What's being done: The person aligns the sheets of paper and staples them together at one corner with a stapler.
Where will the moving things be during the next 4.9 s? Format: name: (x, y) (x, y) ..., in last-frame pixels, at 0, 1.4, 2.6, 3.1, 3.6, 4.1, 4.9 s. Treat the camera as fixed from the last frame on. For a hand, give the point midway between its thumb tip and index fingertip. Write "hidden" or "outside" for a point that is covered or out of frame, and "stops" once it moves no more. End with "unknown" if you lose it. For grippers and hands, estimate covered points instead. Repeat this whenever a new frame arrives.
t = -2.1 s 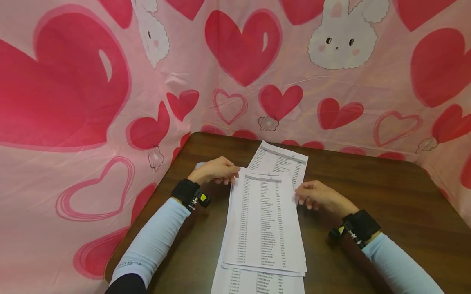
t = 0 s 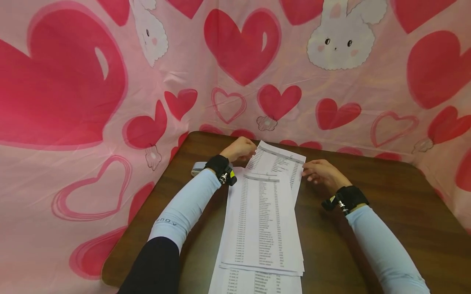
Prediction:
single printed paper sheet: (278, 164) (278, 164) (280, 156) (279, 154) (280, 145) (280, 134) (281, 138)
left hand: (253, 150) (249, 155) (251, 152) (251, 149) (249, 139) (249, 126) (245, 127)
right hand: (300, 168) (301, 167) (302, 166) (303, 160) (306, 143) (308, 126) (313, 121)

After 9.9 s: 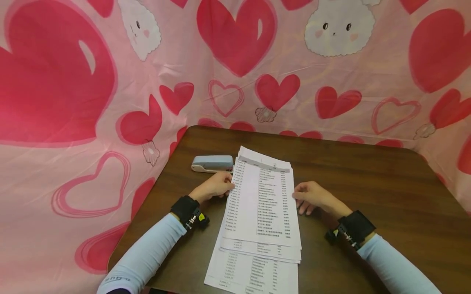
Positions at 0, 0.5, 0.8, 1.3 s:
stack of printed papers: (260, 211) (264, 189) (269, 173) hidden
left hand: (231, 187) (233, 165) (234, 151) unknown
right hand: (290, 197) (291, 176) (295, 160) unknown

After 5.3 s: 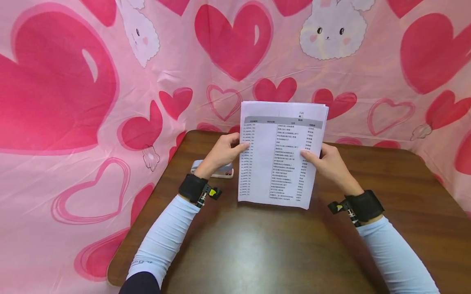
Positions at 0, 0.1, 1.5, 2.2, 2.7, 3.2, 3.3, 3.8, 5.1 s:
stack of printed papers: (280, 154) (279, 157) (271, 197) (267, 203) (266, 205) (266, 211) (266, 211) (260, 208) (260, 208)
left hand: (247, 144) (246, 145) (239, 178) (235, 184) (232, 180) (233, 182) (233, 183) (228, 181) (228, 182)
right hand: (298, 150) (298, 150) (287, 186) (288, 190) (286, 192) (286, 196) (285, 196) (280, 194) (280, 192)

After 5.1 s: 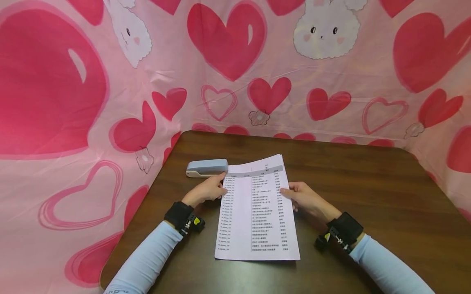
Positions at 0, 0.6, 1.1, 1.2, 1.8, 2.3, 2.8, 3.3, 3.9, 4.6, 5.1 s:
left hand: (223, 183) (219, 183) (215, 181) (212, 178) (210, 150) (215, 161) (216, 163) (217, 164) stops
right hand: (276, 192) (270, 193) (273, 194) (277, 189) (229, 161) (221, 164) (222, 165) (226, 166) stops

